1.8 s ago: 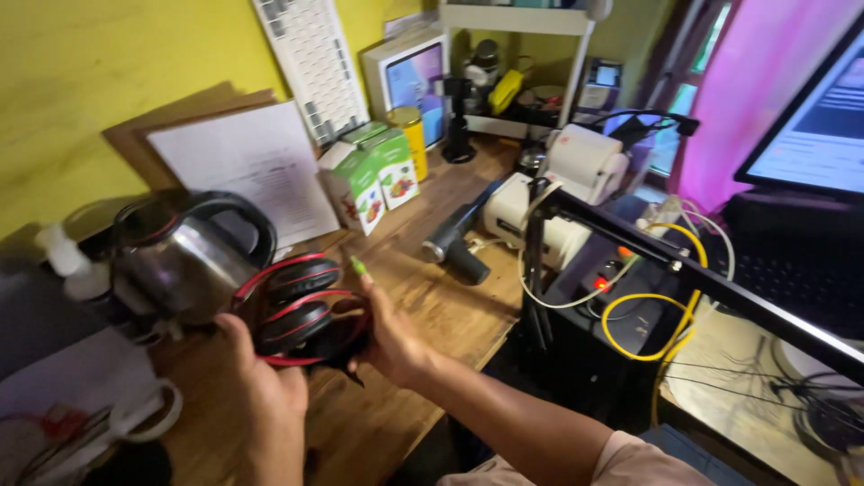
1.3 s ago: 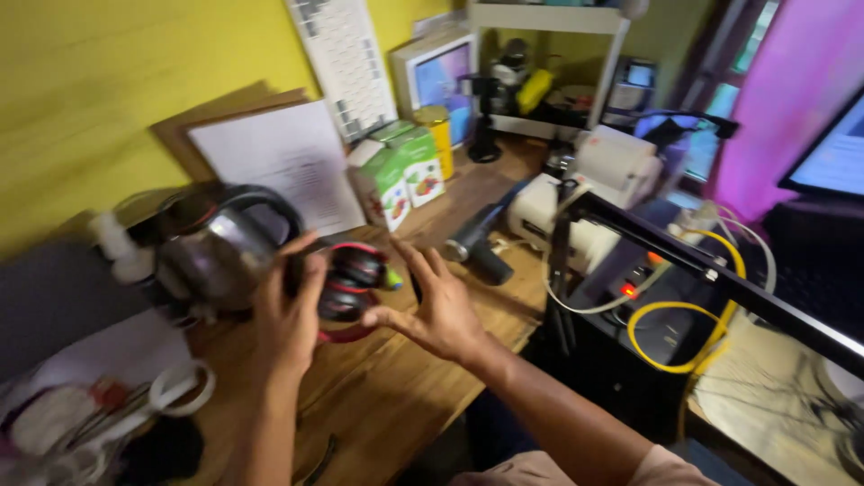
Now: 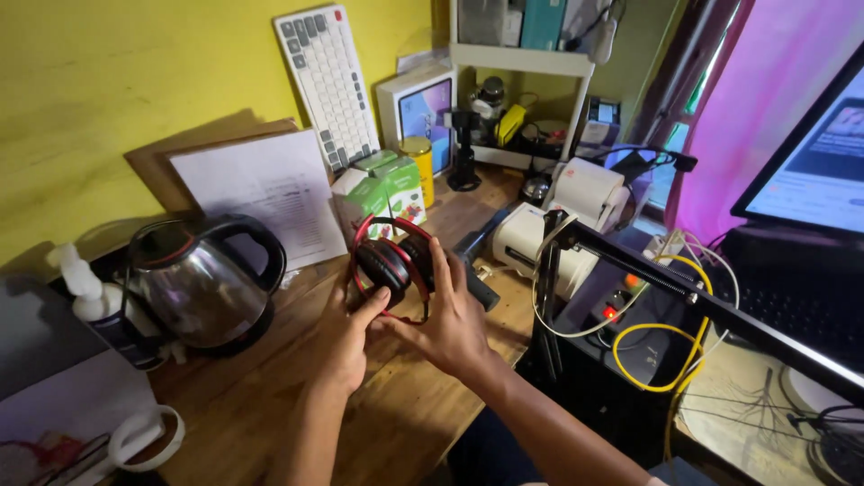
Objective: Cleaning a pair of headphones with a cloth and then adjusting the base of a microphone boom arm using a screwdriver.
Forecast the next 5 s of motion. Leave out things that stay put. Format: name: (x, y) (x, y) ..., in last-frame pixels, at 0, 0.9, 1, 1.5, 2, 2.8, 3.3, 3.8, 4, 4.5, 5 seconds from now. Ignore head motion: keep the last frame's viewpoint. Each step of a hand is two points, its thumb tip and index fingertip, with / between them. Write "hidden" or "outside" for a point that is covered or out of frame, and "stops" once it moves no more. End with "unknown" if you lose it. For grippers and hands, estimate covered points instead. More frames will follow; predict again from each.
red and black headphones: (393, 267) (408, 207) (410, 192) (427, 79) outside outside outside outside outside outside outside
black cloth: hidden (432, 273) (432, 261) (441, 173) (497, 4) outside outside outside outside hidden hidden
left hand: (384, 292)/(362, 256) (388, 228)/(374, 192) (389, 213)/(377, 179) (386, 98)/(369, 61) outside outside outside outside outside outside outside
right hand: (382, 324)/(438, 235) (447, 207)/(456, 193) (454, 197)/(463, 186) (490, 73)/(467, 91) outside outside outside outside outside outside outside

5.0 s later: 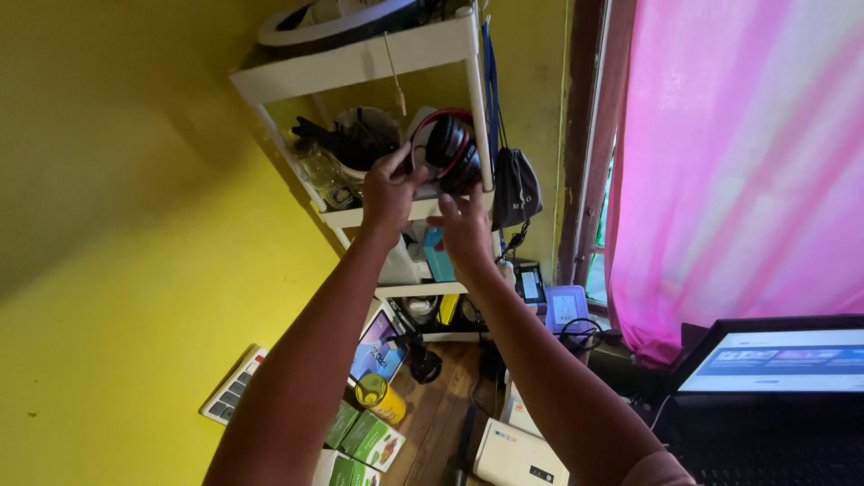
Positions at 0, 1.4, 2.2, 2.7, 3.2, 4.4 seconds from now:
black cloth: hidden hidden (497, 376) (494, 384) (412, 418) outside
left hand: (422, 169)/(409, 143) (408, 413)/(402, 397) outside outside outside outside
right hand: (444, 198)/(467, 179) (461, 356)/(463, 354) (475, 395)/(484, 381) (465, 384)/(480, 381) (423, 393)/(434, 390) outside

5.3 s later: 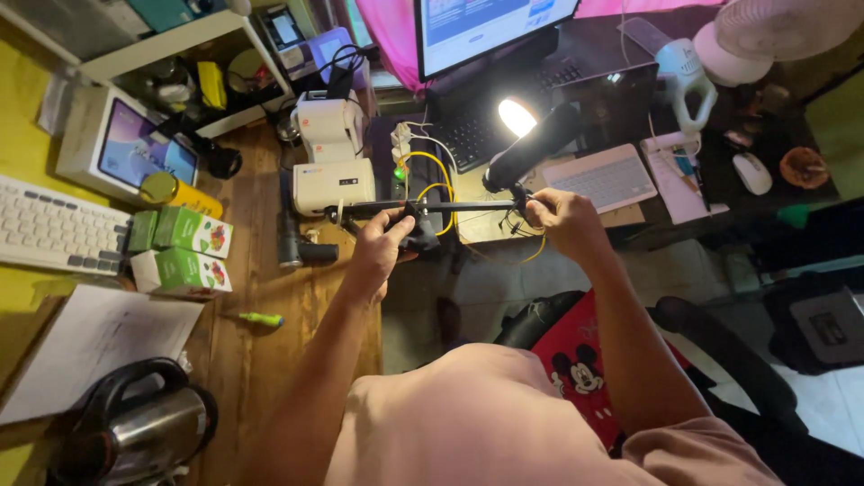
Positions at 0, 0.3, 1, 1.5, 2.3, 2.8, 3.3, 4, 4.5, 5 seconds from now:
black cloth: (421, 232) (421, 243) (432, 250) (464, 239) (507, 217) (512, 228) (520, 226) (510, 232) stops
black wired earphones: (520, 220) (521, 216) (525, 213) (537, 210) (528, 205) (531, 213) (539, 206) (531, 209) (532, 214) (527, 223)
left hand: (409, 216)/(413, 213) (412, 228)/(415, 223) (435, 238)/(435, 235) (471, 234)/(469, 215) (522, 219)/(516, 192) (530, 215)/(518, 201) (531, 208)/(533, 209) (519, 218)/(521, 199) (519, 219)/(524, 203) (513, 223)/(526, 211)
right hand: (530, 203)/(530, 200) (524, 207)/(523, 201) (547, 201)/(540, 196) (562, 205)/(551, 203) (539, 195)/(527, 194) (543, 199)/(533, 197) (554, 196)/(545, 201) (532, 194)/(526, 198) (537, 194)/(536, 201) (530, 212)/(530, 215)

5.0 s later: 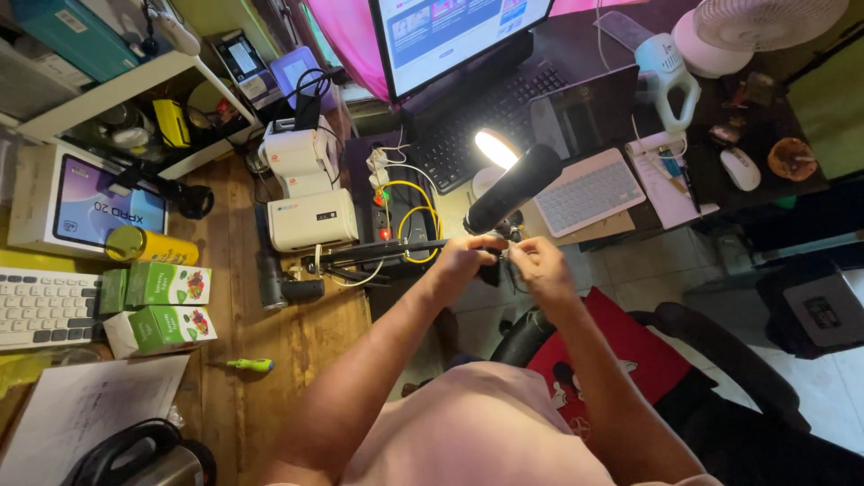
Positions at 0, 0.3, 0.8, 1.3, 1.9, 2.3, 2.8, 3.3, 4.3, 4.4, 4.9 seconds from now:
black cloth: (489, 269) (502, 267) (448, 280) (414, 320) (189, 450) outside outside (200, 411) (54, 457) outside outside
black wired earphones: (510, 263) (530, 259) (572, 272) (466, 315) (251, 325) (193, 413) (173, 406) (181, 352) (30, 367) (17, 386) outside
left hand: (496, 261)/(509, 247) (508, 265)/(528, 229) (451, 277)/(465, 263) (435, 344)/(443, 287) (186, 382)/(204, 377) (104, 427)/(114, 414) (61, 446)/(90, 435) (188, 378)/(197, 371) (6, 428)/(42, 408) (7, 446)/(29, 425) (25, 453)/(11, 448)
right hand: (513, 249)/(513, 251) (531, 235)/(523, 248) (566, 240)/(568, 261) (463, 277)/(485, 296) (306, 279)/(303, 274) (265, 371)/(248, 349) (197, 361)/(182, 375) (168, 340)/(164, 342) (88, 303)/(95, 319) (46, 306)/(52, 324) outside

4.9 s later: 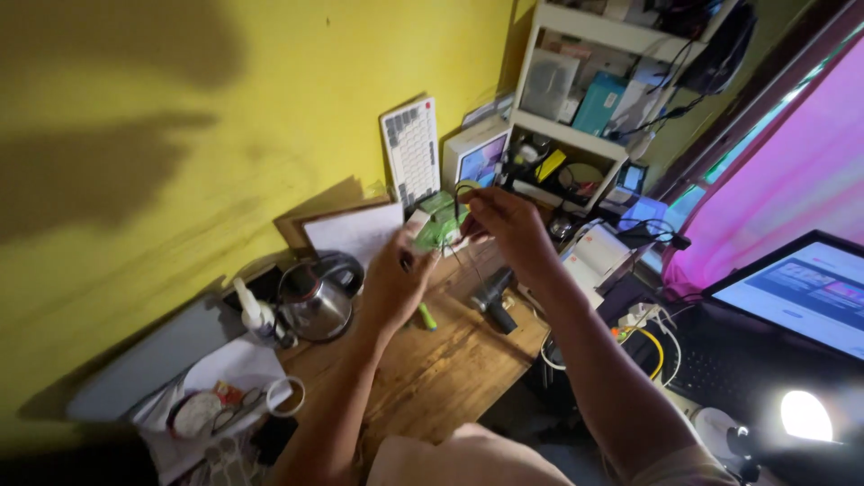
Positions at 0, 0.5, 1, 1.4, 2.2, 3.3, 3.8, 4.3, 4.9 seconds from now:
black cloth: (408, 261) (460, 289) (449, 267) (445, 289) (412, 247) (365, 346) (389, 352) stops
black wired earphones: (456, 223) (465, 234) (453, 260) (447, 256) (414, 278) (425, 349) (436, 354) (439, 370) (433, 328)
left hand: (435, 260)/(424, 248) (460, 239)/(464, 234) (431, 210)/(436, 215) (446, 246)/(445, 244) (438, 174)/(446, 194) (378, 323)/(375, 319) (398, 337)/(403, 341) (417, 332)/(426, 343) (430, 290)/(432, 313)
right hand: (474, 204)/(461, 202) (486, 201)/(483, 188) (452, 245)/(446, 231) (462, 243)/(459, 236) (458, 255)/(457, 236) (460, 297)/(454, 317) (458, 294)/(450, 312) (464, 265)/(452, 281) (434, 304)/(433, 304)

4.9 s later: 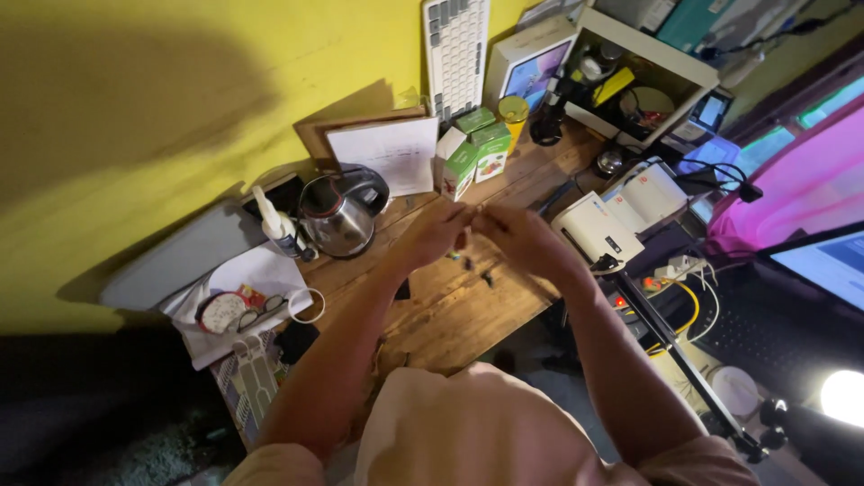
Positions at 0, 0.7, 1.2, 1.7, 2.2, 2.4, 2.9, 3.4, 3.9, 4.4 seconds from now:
black wired earphones: (471, 250) (470, 231) (451, 207) (473, 249) (476, 207) (461, 180) (438, 215) (467, 240) (448, 200) (426, 193)
left hand: (473, 208)/(471, 233) (457, 188)/(460, 213) (450, 175)/(462, 181) (476, 248)/(470, 263) (459, 181)/(460, 201) (445, 145)/(446, 169) (437, 184)/(434, 205) (462, 208)/(477, 231) (433, 168)/(439, 182) (421, 165)/(418, 184)
right hand: (478, 224)/(475, 224) (483, 241)/(481, 235) (471, 259)/(472, 266) (479, 250)/(482, 247) (456, 281)/(439, 261) (438, 287)/(435, 279) (508, 225)/(504, 238) (491, 197)/(480, 208) (459, 266)/(455, 274) (496, 254)/(493, 273)

